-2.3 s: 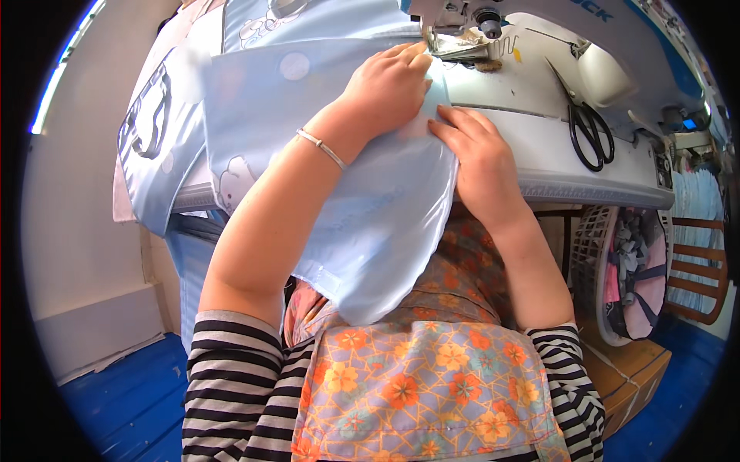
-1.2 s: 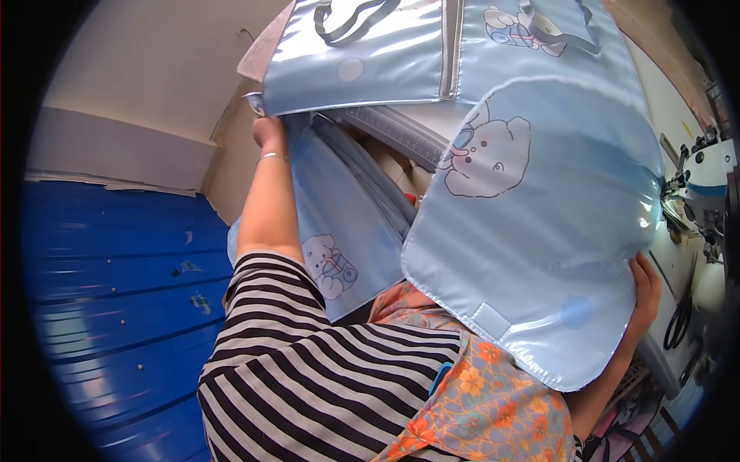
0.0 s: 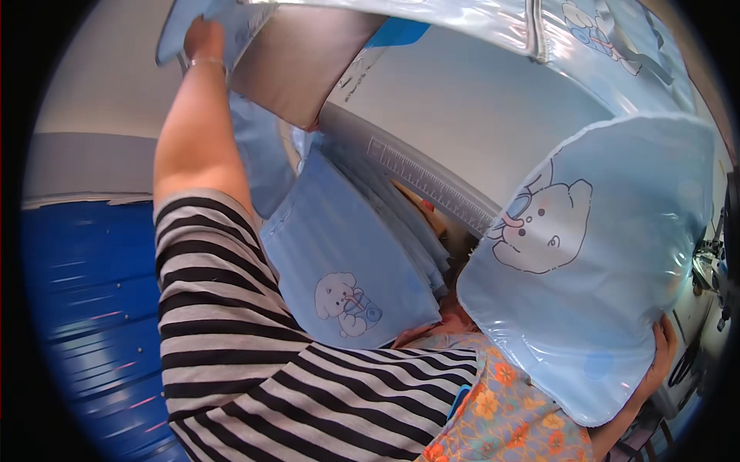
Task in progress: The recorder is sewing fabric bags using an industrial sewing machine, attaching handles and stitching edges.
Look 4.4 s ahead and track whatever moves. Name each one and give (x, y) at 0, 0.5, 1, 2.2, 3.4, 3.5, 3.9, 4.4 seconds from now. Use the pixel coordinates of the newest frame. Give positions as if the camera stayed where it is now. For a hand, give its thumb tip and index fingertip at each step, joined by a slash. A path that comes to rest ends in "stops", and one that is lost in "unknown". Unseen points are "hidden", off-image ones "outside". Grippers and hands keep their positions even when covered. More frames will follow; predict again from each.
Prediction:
light blue puppy-print fabric panel: (595, 254) (577, 243) (586, 249) (639, 206) (602, 211) (603, 211) (598, 239) (613, 230)
chain of light blue panels with handles: (428, 14) (454, 1) outside stops
left hand: (208, 20)/(201, 16) outside (600, 331)/(634, 316) (566, 255)/(612, 244) (587, 341)/(605, 327) (589, 339)/(613, 320) (644, 284)/(668, 271) (636, 269)/(658, 256)
right hand: (648, 342)/(657, 322) (629, 345)/(642, 332) (628, 339)/(641, 328) (646, 323)/(653, 308) (662, 287)/(674, 269) (662, 290)/(674, 270) (650, 310)/(660, 291) (619, 424)/(625, 422)

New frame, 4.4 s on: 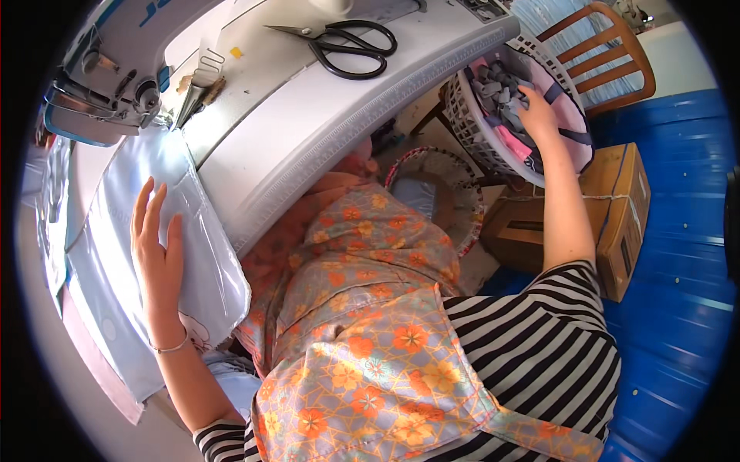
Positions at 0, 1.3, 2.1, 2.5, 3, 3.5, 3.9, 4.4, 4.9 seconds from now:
light blue puppy-print fabric panel: (145, 254) (152, 271) (153, 270) (148, 258) (144, 238) (116, 249) (116, 249) (116, 249) (118, 259)
gray handle strap: (515, 102) (137, 223) (116, 236) (113, 228) (114, 194) (120, 240) (129, 261) (100, 265) (103, 266)
left hand: (169, 218)/(162, 185) (72, 335)/(69, 321) (182, 171)/(182, 140) (182, 156)/(180, 135) (115, 200)/(100, 185) (120, 268)/(105, 233) (126, 286)/(111, 246) (95, 275)/(86, 255) (196, 194)/(193, 167)
right hand: (519, 102)/(519, 93) (244, 131)/(245, 130) (196, 127)/(188, 125) (210, 137)/(193, 137) (212, 144)/(191, 146) (205, 227)/(176, 217) (237, 260)/(220, 257) (226, 144)/(228, 142) (201, 143)/(206, 138)

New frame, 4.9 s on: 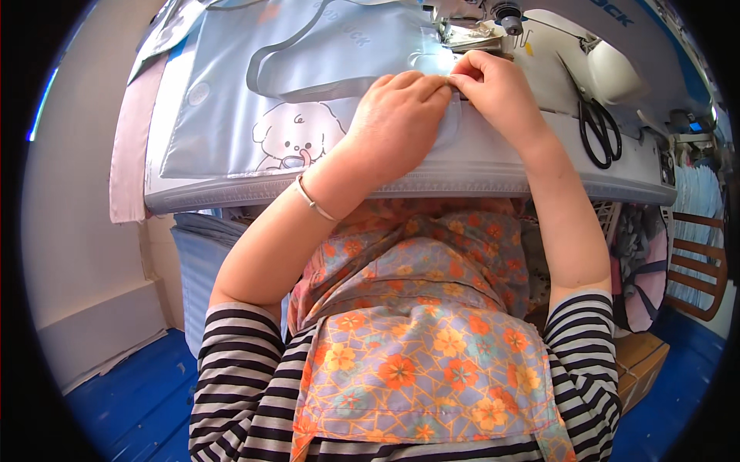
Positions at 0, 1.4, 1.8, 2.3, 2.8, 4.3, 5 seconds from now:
light blue puppy-print fabric panel: (306, 81) (319, 47) (298, 76) (315, 103) (322, 100) (331, 66) (327, 63)
gray handle strap: (254, 72) (262, 40) (262, 40) (262, 40) (262, 40) (262, 40) hidden
left hand: (428, 112)/(445, 91) (247, 117)/(266, 88) (274, 176)/(294, 147) (360, 222)/(388, 199) (394, 220)/(407, 192) (425, 141)/(436, 113) (357, 243)/(368, 227)
right hand: (453, 79)/(458, 79) (464, 87)/(443, 69) (464, 87)/(441, 66) (463, 86)/(444, 65) (445, 167)/(432, 154) (475, 112)/(454, 94) (486, 88)/(464, 71)

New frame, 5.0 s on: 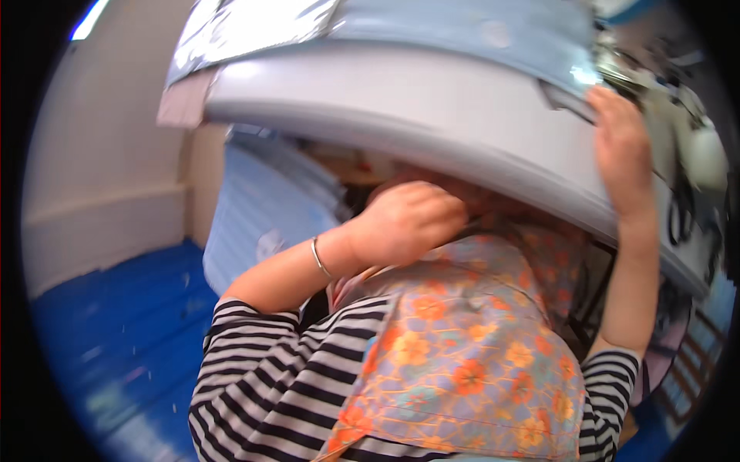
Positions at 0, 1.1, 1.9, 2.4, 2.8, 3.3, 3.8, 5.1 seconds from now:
light blue puppy-print fabric panel: (474, 25) outside stops
light blue puppy-print fabric panel: (264, 214) (273, 245) (430, 153) (464, 140) (470, 138) (495, 120) (491, 52) (451, 84)
left hand: (434, 223)/(451, 211) (314, 213)/(327, 193) (552, 66)/(564, 64) (569, 78)/(574, 63) (566, 80)/(568, 62) (472, 241)/(510, 173) (405, 123)/(448, 87) (549, 140)/(541, 123)
right hand: (606, 118)/(592, 92) (589, 110)/(581, 88) (536, 182)/(528, 141) (552, 172)/(545, 151) (576, 161)/(570, 138) (578, 166)/(569, 140) (584, 146)/(572, 122) (581, 111)/(574, 84)

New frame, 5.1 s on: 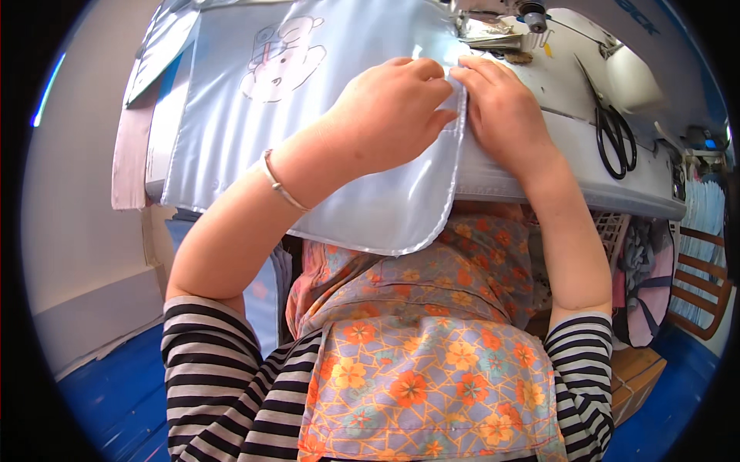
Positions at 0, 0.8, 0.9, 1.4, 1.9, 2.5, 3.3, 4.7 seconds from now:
light blue puppy-print fabric panel: (318, 115) (337, 110) (332, 111) (329, 123) (329, 123) (307, 112) (331, 93) (326, 53)
gray handle strap: hidden (632, 255) (634, 255) (679, 263) (345, 41) (304, 42) (314, 20) (258, 51)
left hand: (442, 130)/(432, 118) (417, 100)/(427, 73) (416, 100)/(424, 73) (484, 178)/(525, 127) (196, 35)/(209, 31) (442, 73)/(455, 59) (384, 33)/(394, 5) (244, 57)/(261, 24)
right hand: (473, 91)/(458, 69) (629, 256)/(628, 257) (636, 255)/(633, 256) (688, 263)/(692, 254) (520, 119)/(518, 114) (463, 47)/(469, 46) (477, 92)/(460, 73) (500, 102)/(489, 93)

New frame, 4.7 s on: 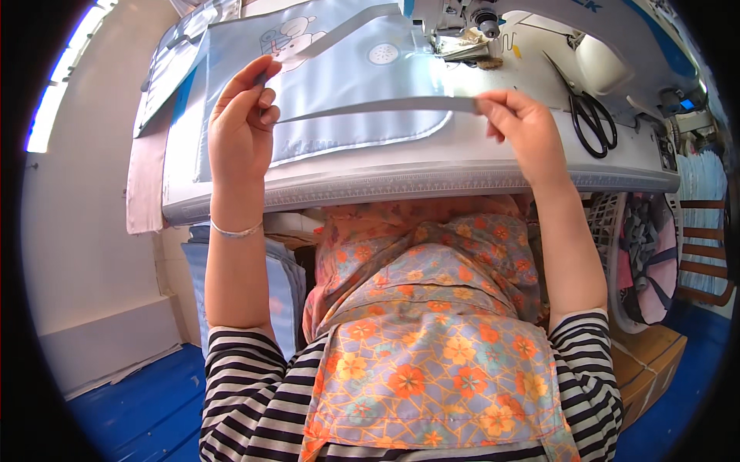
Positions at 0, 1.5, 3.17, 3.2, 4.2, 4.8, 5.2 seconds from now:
light blue puppy-print fabric panel: (324, 81) (325, 69) (325, 111) (326, 109) (325, 114) (315, 79) (322, 59)
gray handle strap: (266, 83) (342, 56) (342, 56) (342, 56) hidden hidden hidden
light blue puppy-print fabric panel: (275, 300) (275, 300) (275, 300) (275, 300) (275, 300) (245, 309) (255, 202)
left hand: (254, 88)/(266, 59) (269, 127)/(289, 94) (410, 205)/(424, 181) (409, 209)/(425, 183) (270, 257)/(270, 239) (252, 265)/(256, 258) (322, 131)/(336, 119)
right hand: (479, 106)/(469, 100) (458, 88)/(436, 71) (462, 142)/(446, 133) (463, 136)/(447, 128) (464, 108)/(448, 99) (447, 94)/(432, 82) (434, 129)/(416, 101)

